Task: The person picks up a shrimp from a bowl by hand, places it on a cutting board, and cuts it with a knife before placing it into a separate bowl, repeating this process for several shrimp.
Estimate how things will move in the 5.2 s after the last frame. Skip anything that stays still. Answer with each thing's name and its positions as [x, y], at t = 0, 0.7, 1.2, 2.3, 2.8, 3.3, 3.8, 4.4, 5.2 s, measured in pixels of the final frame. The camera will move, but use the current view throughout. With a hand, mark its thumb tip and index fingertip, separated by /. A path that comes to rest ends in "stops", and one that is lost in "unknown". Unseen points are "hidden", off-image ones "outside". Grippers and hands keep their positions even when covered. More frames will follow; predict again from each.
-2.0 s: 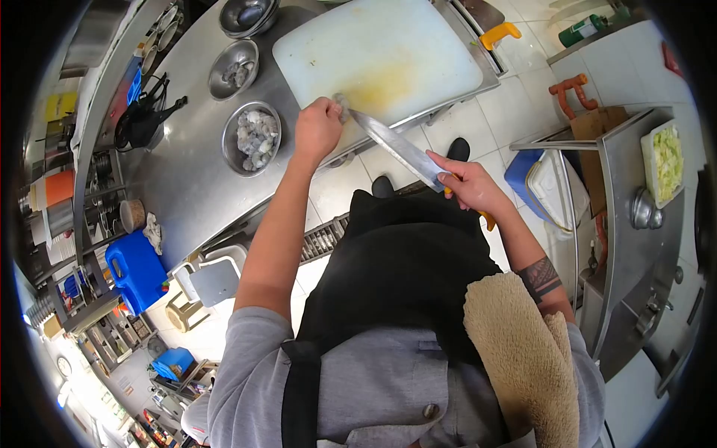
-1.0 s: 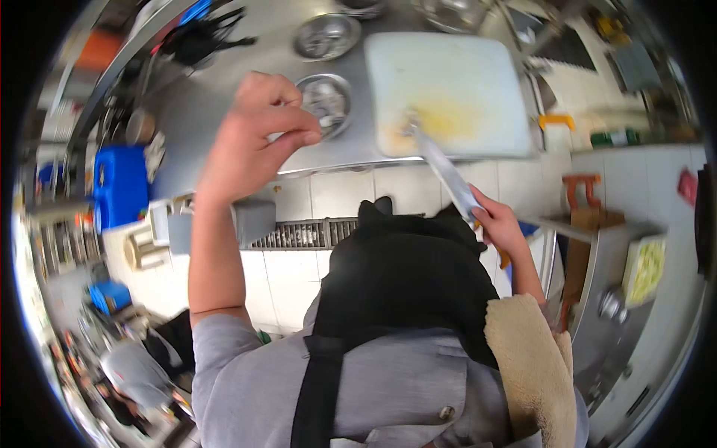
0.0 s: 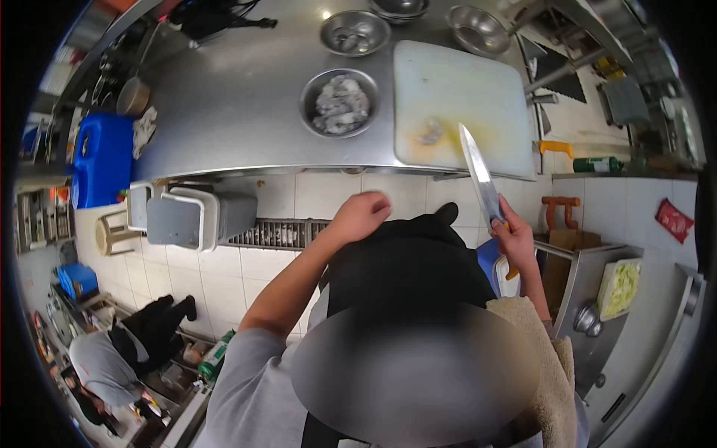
chef's knife with yellow handle: [487, 196] [482, 188] [464, 167] [477, 172] [477, 193] [479, 195] [476, 192] [469, 201] [455, 204]
raw grey shrimp: hidden hidden hidden hidden hidden [359, 102] [448, 130] [443, 139] [432, 130]
left hand: [389, 209]/[385, 206] [439, 140]/[442, 132] [436, 140]/[436, 130] [327, 81]/[326, 74] [358, 109]/[343, 97] [359, 108]/[358, 95] [451, 139]/[449, 127] [435, 142]/[436, 133] [426, 134]/[428, 120]
right hand: [496, 220]/[498, 195] [499, 214]/[495, 186] [477, 195]/[472, 167] [483, 193]/[486, 163] [484, 215]/[487, 188] [484, 215]/[488, 189] [483, 208]/[484, 185] [479, 217]/[477, 194] [465, 220]/[464, 198]

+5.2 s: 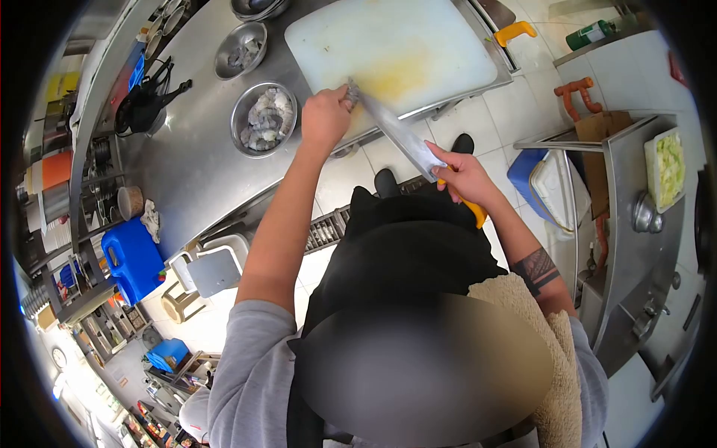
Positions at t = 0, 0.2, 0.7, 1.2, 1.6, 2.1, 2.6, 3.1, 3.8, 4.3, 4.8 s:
chef's knife with yellow handle: [417, 153] [417, 163] [415, 189] [433, 156] [424, 151] [425, 152] [421, 152] [432, 134] [403, 140] [395, 131] [391, 135]
raw grey shrimp: [352, 93] [350, 93] [350, 94] [349, 88] [349, 90] [347, 91] [347, 87] [343, 83] [337, 92] [337, 95] [327, 106]
left hand: [349, 100]/[345, 85] [348, 100]/[345, 83] [347, 99]/[343, 83] [353, 92]/[345, 89] [348, 90]/[342, 90] [339, 88]/[337, 90] [335, 82]/[331, 84] [299, 83]/[298, 85] [327, 105]/[317, 98] [328, 104]/[321, 97] [310, 122]/[310, 123]
right hand: [435, 167]/[426, 141] [432, 175]/[424, 150] [434, 198]/[419, 175] [453, 171]/[443, 143] [444, 164]/[433, 137] [445, 165]/[432, 138] [441, 162]/[428, 134] [458, 146]/[440, 124] [424, 157]/[415, 128] [415, 145]/[405, 117] [412, 147]/[399, 120]

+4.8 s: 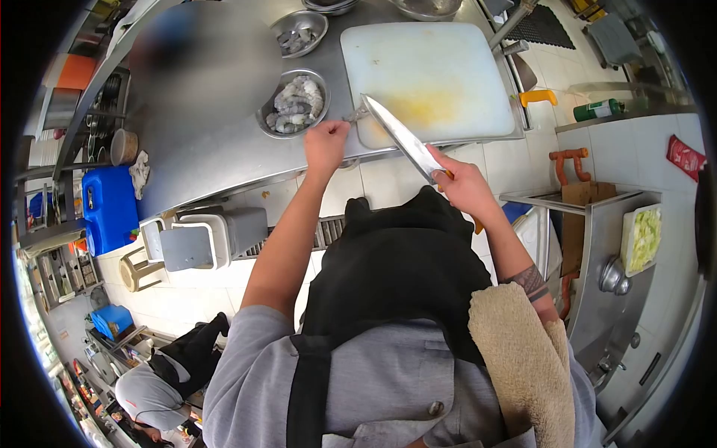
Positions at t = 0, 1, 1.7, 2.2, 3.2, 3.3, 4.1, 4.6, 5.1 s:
chef's knife with yellow handle: [419, 156] [409, 156] [431, 162] [444, 159] [414, 144] [428, 144] [415, 110] [424, 156] [437, 163]
raw grey shrimp: [357, 114] [372, 112] [372, 112] [389, 117] [363, 108] [373, 105] hidden hidden hidden
left hand: [345, 123]/[343, 124] [161, 305]/[161, 303] [337, 198]/[337, 185] [389, 121]/[387, 107] [371, 111]/[363, 98] [376, 107]/[365, 90] [289, 52]/[277, 42] [316, 106]/[302, 101] [382, 117]/[376, 110]
right hand: [435, 172]/[429, 145] [422, 170]/[411, 144] [441, 183]/[442, 154] [460, 185]/[460, 157] [438, 171]/[429, 141] [442, 171]/[438, 141] [426, 130]/[424, 98] [434, 174]/[436, 145] [444, 177]/[446, 153]

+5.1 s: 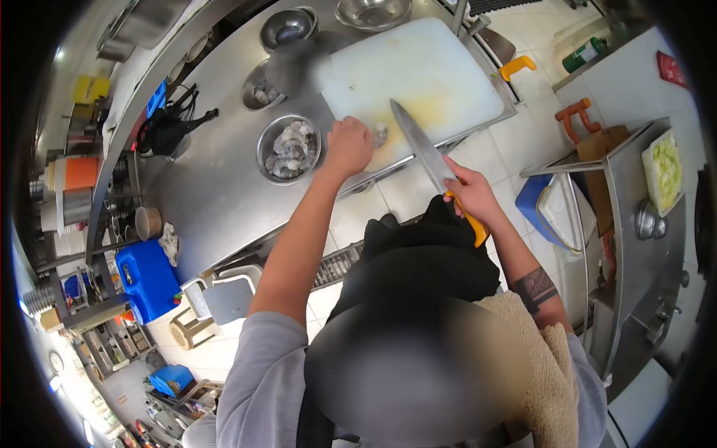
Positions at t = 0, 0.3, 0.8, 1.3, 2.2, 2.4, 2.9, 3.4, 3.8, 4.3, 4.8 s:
chef's knife with yellow handle: [437, 168] [426, 162] [437, 196] [438, 220] [441, 184] [437, 180] [434, 176] [433, 175] [416, 180] stops
raw grey shrimp: [379, 136] [380, 136] [381, 143] [380, 144] [380, 143] [379, 143] [380, 142] [372, 152] [372, 152] [367, 161] [368, 158]
left hand: [372, 139]/[365, 135] [381, 142]/[382, 131] [377, 146]/[380, 133] [375, 148]/[379, 134] [381, 160]/[376, 156] [380, 161]/[379, 159] [372, 168]/[374, 162] [352, 195]/[354, 192] [347, 201]/[346, 200] [371, 174]/[359, 168] [367, 168]/[365, 168]
right hand: [447, 180]/[443, 155] [440, 172]/[432, 148] [452, 208]/[444, 184] [451, 235]/[441, 211] [465, 202]/[455, 176] [459, 196]/[449, 170] [455, 193]/[446, 167] [451, 193]/[444, 167] [438, 195]/[428, 170] stops

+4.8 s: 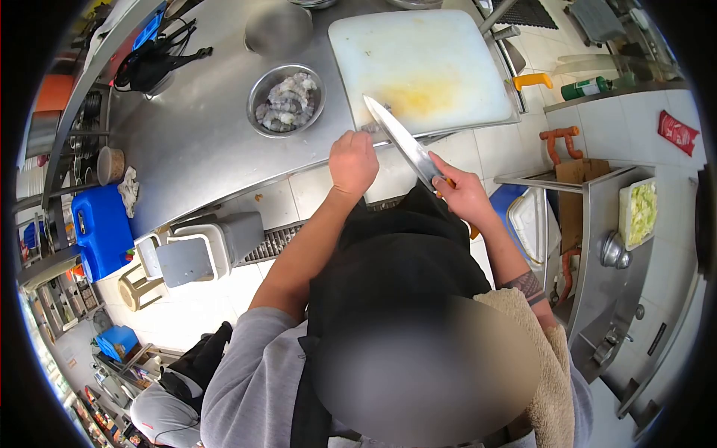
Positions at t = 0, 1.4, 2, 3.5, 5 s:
chef's knife with yellow handle: [419, 159] [417, 158] [420, 151] [434, 151] [422, 133]
raw grey shrimp: [371, 127] [368, 123] [368, 123] [382, 116] hidden
left hand: [368, 136]/[366, 136] [359, 155]/[357, 157] [134, 271]/[134, 268] [381, 126]/[379, 117] [295, 44]/[277, 30]
right hand: [436, 178]/[430, 151] [433, 178]/[429, 153] [433, 169]/[427, 144] [464, 177]/[447, 148] [433, 149]/[430, 122]

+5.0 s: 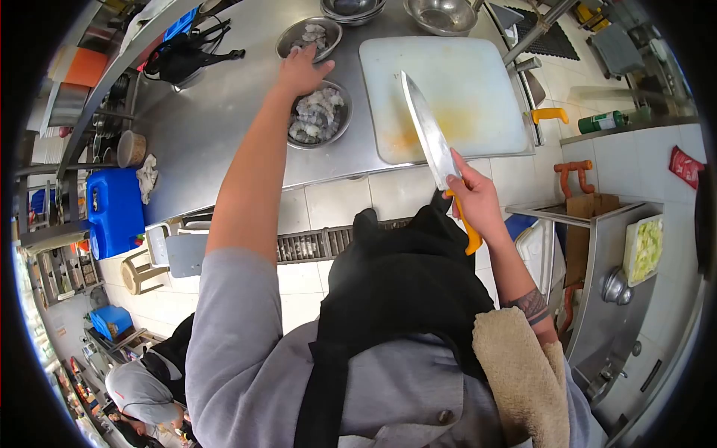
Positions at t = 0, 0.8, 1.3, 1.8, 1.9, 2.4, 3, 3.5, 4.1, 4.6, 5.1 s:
chef's knife with yellow handle: [440, 160] [458, 179] [451, 182] [446, 191] [444, 195] [435, 224] [456, 228] [460, 214] [454, 215] [454, 216] [451, 207]
raw grey shrimp: hidden [312, 93] [413, 133] [413, 135] [410, 137] [408, 139] [411, 133] stops
small steel bowl with a few shrimp: [309, 40] [329, 50] stops
left hand: [327, 59]/[311, 43] [315, 95]/[310, 85] [409, 137]/[414, 130] [405, 139]/[411, 131] [402, 142]/[409, 134] [402, 147]/[407, 132] [410, 136]/[406, 132] [410, 130]/[408, 129] [419, 139]/[410, 135] [411, 129]/[406, 129] [413, 124]/[410, 123]
right hand: [449, 176]/[449, 150] [468, 197]/[470, 172] [459, 196]/[460, 174] [459, 205]/[456, 182] [456, 211]/[453, 189] [448, 239]/[445, 217] [471, 246]/[467, 223] [473, 235]/[471, 211] [468, 232]/[465, 206] stops

